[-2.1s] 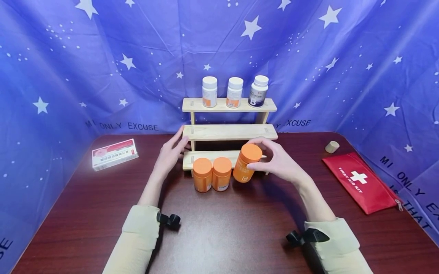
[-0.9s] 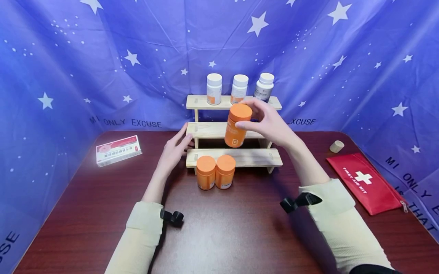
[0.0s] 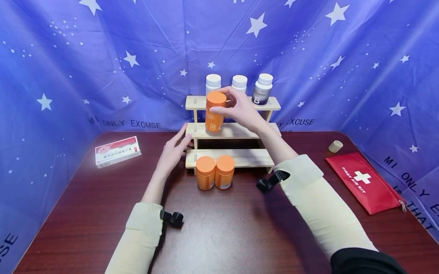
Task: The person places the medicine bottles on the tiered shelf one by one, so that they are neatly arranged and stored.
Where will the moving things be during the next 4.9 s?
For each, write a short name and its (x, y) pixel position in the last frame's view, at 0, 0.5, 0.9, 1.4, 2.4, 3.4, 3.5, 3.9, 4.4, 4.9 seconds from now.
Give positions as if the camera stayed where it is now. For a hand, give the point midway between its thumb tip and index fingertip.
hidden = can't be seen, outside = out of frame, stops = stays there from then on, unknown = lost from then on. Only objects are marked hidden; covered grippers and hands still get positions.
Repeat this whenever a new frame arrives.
right hand: (215, 101) (213, 105) (212, 106) (213, 106) (236, 128) (227, 166) (225, 167) (224, 169) (225, 170) (228, 167)

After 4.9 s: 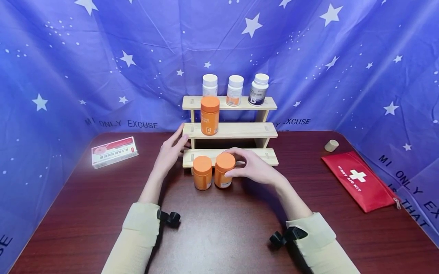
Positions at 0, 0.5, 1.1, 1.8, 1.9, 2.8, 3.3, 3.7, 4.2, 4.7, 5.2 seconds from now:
orange medicine bottle: (224, 170) (231, 161) (238, 147) (236, 118) stops
right hand: (225, 166) (234, 156) (240, 139) (238, 109) (236, 107) (236, 107) (237, 106) (238, 107) (253, 115) (242, 134) (226, 146)

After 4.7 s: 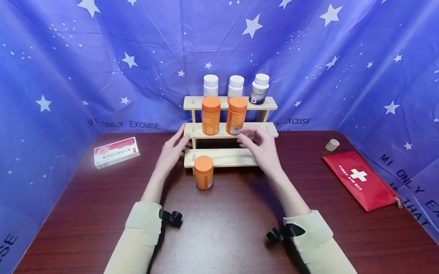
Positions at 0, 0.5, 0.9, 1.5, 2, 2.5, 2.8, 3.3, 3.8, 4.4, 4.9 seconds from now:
orange medicine bottle: (204, 172) (204, 172) (204, 172) (204, 172) (204, 172) (208, 169) (216, 170) (246, 157) (263, 138) (264, 117) (262, 116)
right hand: (243, 133) (227, 145) (212, 157) (203, 167) (203, 169) (207, 164) (217, 164) (250, 151) (267, 131) (268, 109) (265, 106)

